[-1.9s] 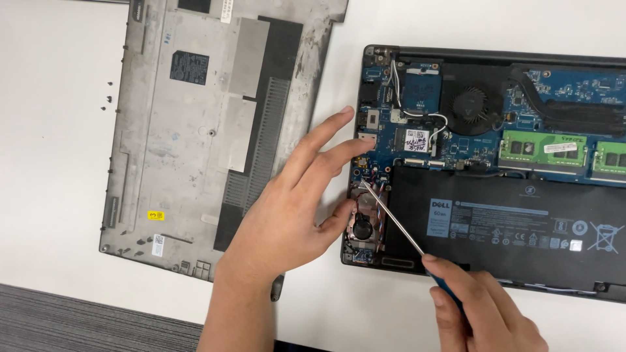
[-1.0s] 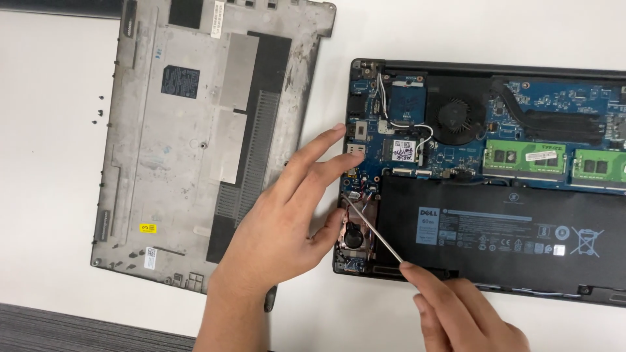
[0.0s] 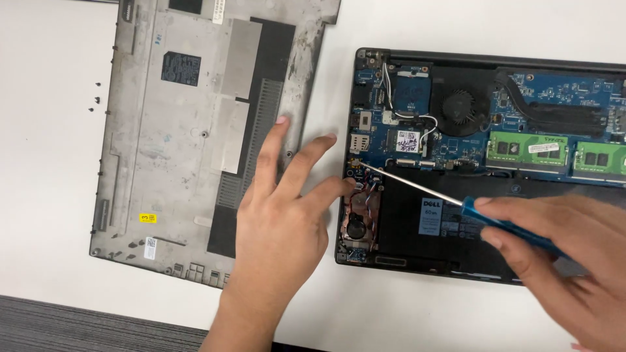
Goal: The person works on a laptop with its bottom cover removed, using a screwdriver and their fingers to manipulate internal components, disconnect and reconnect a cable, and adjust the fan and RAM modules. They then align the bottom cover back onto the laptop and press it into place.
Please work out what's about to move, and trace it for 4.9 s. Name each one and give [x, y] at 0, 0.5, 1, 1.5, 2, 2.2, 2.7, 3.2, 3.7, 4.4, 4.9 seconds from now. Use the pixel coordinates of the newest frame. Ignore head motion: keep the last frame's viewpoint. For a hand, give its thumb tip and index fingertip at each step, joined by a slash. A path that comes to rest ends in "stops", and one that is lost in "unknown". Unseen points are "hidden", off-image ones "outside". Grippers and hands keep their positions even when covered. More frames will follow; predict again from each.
blue-handled screwdriver: [460, 203] [448, 193] [419, 187] hidden hidden hidden hidden hidden hidden hidden hidden
left hand: [316, 202]/[346, 192] [312, 207]/[344, 194] [318, 199]/[348, 191] [359, 180]/[351, 157] [349, 181]/[338, 180] [353, 177]/[351, 169] [357, 155]/[336, 149] [364, 162]/[352, 151] [356, 154]/[351, 154] [353, 160]/[337, 156] [356, 162]/[342, 160]
right hand: [490, 243]/[485, 208] [476, 225]/[468, 197] [460, 229]/[424, 187] [419, 215]/[430, 189] [421, 194]/[408, 177] [438, 175]/[433, 151] [426, 153]/[453, 166] [413, 191]/[422, 182] [358, 165]/[361, 138] [394, 161]/[367, 136] [380, 158]/[432, 173]

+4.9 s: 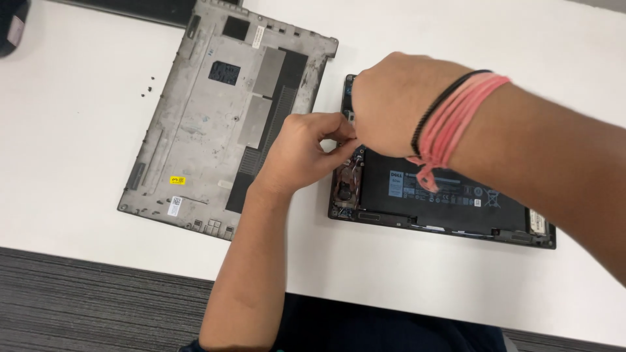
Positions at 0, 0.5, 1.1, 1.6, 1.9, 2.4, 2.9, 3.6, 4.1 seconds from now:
left hand: [356, 142]/[347, 139] [349, 147]/[346, 138] [352, 138]/[350, 129] [356, 143]/[354, 137] [360, 143]/[358, 138] [348, 155]/[350, 141] [345, 135]/[340, 126] [339, 139]/[345, 132] [344, 139]/[337, 130]
right hand: [379, 127]/[406, 137] [373, 129]/[363, 122] [389, 119]/[361, 118] [371, 114]/[399, 120] [413, 111]/[392, 109] [370, 135]/[382, 132] [361, 130]/[358, 123] [372, 122]/[354, 109] [359, 113]/[390, 118]

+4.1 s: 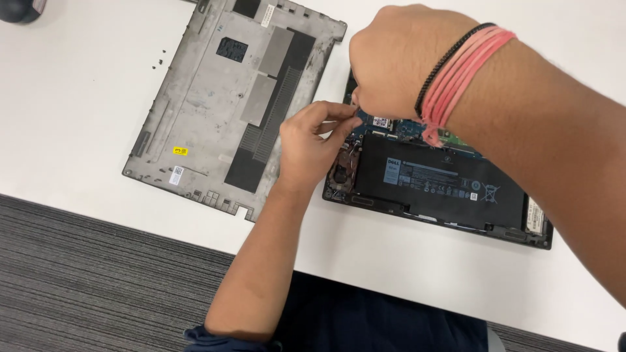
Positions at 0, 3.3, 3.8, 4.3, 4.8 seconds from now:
left hand: [358, 119]/[353, 110] [261, 189]/[237, 159] [419, 218]/[396, 163] [408, 202]/[398, 162] [416, 142]/[426, 94]
right hand: [375, 90]/[405, 97] [580, 238]/[586, 228] [494, 218]/[504, 195] [480, 221]/[489, 202] [479, 224]/[493, 205]

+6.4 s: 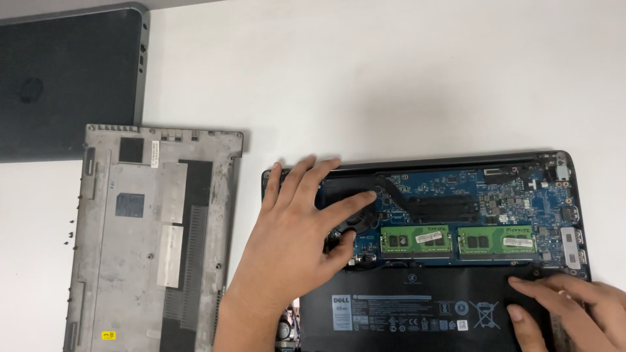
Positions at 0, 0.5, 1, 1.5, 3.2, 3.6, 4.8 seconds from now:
left hand: [352, 235]/[371, 198] [367, 235]/[374, 202] [359, 237]/[375, 213] [362, 233]/[371, 212] [361, 252]/[363, 206] [380, 260]/[369, 218] [347, 230]/[341, 203]
right hand: [513, 308]/[524, 286] [529, 320]/[544, 304] unknown

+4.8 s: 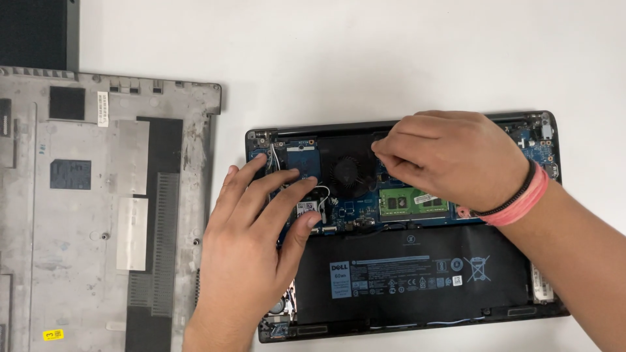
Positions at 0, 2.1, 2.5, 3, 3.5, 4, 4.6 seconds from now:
blue-handled screwdriver: hidden [554, 156] [500, 139] [511, 126] [505, 133] [496, 141] [460, 120]
left hand: [316, 212]/[308, 184] [332, 224]/[277, 146] [315, 209]/[282, 148] [308, 202]/[283, 147] [307, 200]/[279, 145] [305, 198]/[280, 144] [307, 194]/[285, 142]
right hand: [384, 160]/[385, 151] [584, 172]/[569, 146] [533, 159]/[499, 136] [537, 140]/[526, 138] [537, 160]/[507, 135] [544, 170]/[520, 157] [472, 142]/[437, 103]

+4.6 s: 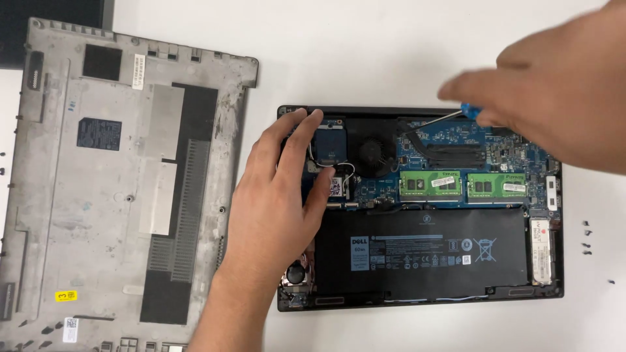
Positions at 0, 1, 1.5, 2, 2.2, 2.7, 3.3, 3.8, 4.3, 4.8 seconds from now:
blue-handled screwdriver: [468, 111] [439, 107] [418, 129] [477, 92] [427, 124] [450, 110] [451, 119] [438, 131] [439, 124] [423, 136]
left hand: [329, 170]/[315, 116] [320, 165]/[314, 121] [320, 166]/[317, 126] [319, 162]/[319, 128] [320, 162]/[321, 130] [321, 160]/[324, 130] [319, 159]/[321, 131] [325, 164]/[327, 135] [329, 166]/[331, 136] [330, 169]/[334, 140]
right hand: [479, 130]/[446, 96] [480, 97]/[514, 96] [473, 126]/[460, 112] [493, 102]/[508, 70] [500, 108]/[466, 81] [477, 97]/[518, 81] [475, 98]/[554, 112] [500, 122]/[529, 116] [522, 103]/[492, 95] [483, 127]/[512, 129]

